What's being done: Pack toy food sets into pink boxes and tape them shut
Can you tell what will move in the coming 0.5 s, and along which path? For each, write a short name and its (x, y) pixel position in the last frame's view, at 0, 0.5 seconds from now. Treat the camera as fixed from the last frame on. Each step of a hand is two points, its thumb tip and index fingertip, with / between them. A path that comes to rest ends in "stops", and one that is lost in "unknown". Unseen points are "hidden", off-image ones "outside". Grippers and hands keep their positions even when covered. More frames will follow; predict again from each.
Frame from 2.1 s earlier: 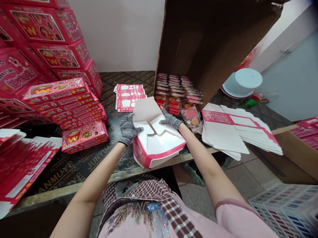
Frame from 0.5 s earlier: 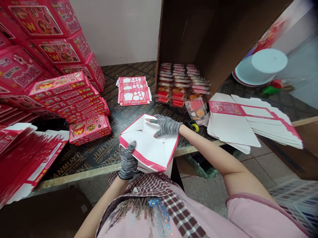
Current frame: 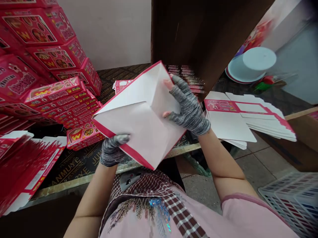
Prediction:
left hand: (117, 134)/(118, 127) (149, 147)/(151, 146)
right hand: (162, 113)/(162, 84) (155, 138)/(157, 124)

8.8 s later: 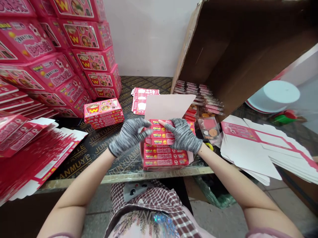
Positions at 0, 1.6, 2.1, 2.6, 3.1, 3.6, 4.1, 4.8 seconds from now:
large pink display box: (166, 142) (164, 136) (152, 133) (158, 147) (159, 146) (159, 145) (157, 146) (156, 145)
stack of small pink toy food boxes: (164, 133) (163, 136) (154, 132) hidden hidden hidden hidden hidden
right hand: (166, 142)/(159, 121) (176, 134)/(173, 125) (166, 125)/(167, 124) unknown

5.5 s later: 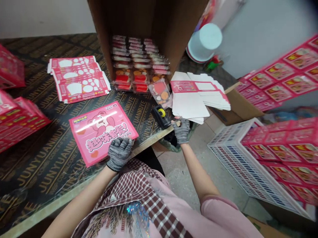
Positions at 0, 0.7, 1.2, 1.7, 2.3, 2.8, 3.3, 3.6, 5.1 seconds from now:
large pink display box: (103, 132) (107, 123) (110, 123) (111, 123) (108, 124) (108, 124) (113, 123) stops
left hand: (129, 142)/(132, 141) (135, 131)/(134, 132) (131, 134)/(131, 132) (133, 137)/(133, 132) (129, 135)/(134, 131) (131, 134)/(133, 131) (116, 142)/(118, 140) (102, 153)/(103, 152) (48, 161)/(58, 137)
right hand: (171, 121)/(172, 119) (171, 126)/(172, 128) (151, 130)/(148, 132) (137, 135)/(136, 140) (167, 121)/(169, 122) (170, 127)/(170, 129) (160, 132)/(156, 133) (110, 153)/(106, 156) (135, 118)/(132, 119)

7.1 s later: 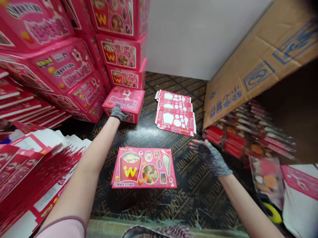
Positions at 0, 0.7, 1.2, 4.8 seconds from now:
stack of small pink toy food boxes: (144, 168) (154, 148) (157, 140) (157, 140)

